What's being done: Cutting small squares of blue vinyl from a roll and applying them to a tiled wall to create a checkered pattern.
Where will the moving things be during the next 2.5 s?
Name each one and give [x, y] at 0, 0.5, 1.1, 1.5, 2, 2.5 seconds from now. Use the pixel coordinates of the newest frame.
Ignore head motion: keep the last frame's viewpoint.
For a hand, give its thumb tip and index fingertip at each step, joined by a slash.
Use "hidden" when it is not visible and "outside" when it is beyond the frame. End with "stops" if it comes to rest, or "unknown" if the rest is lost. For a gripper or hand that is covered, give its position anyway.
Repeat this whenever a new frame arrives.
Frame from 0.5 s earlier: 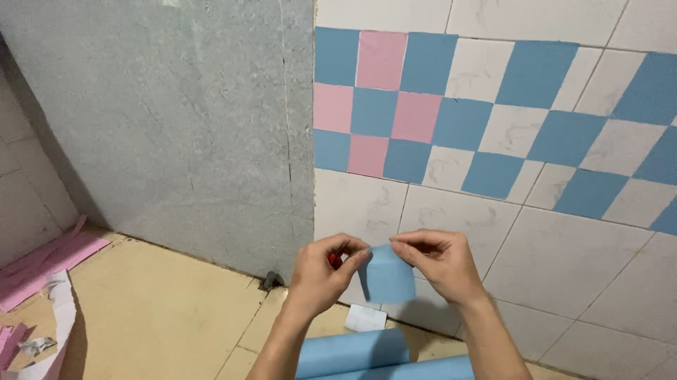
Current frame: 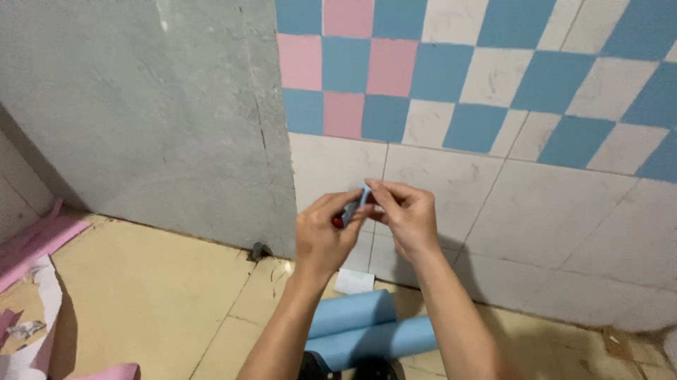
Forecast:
small blue vinyl square: [362, 201] [371, 192] [380, 244] [376, 255] [378, 264] [383, 265]
red-handled cutting tool: [341, 218] [352, 219] [347, 224] [339, 229] stops
left hand: [369, 208]/[362, 190] [377, 205]/[378, 196] [379, 215]/[380, 204] [380, 227]/[381, 213] [380, 229]/[381, 220] [379, 230]/[382, 226]
right hand: [372, 183]/[369, 184] [373, 194]/[375, 191] [380, 200]/[373, 206] [380, 210]/[374, 218] [379, 218]/[373, 225] [391, 226]/[383, 224]

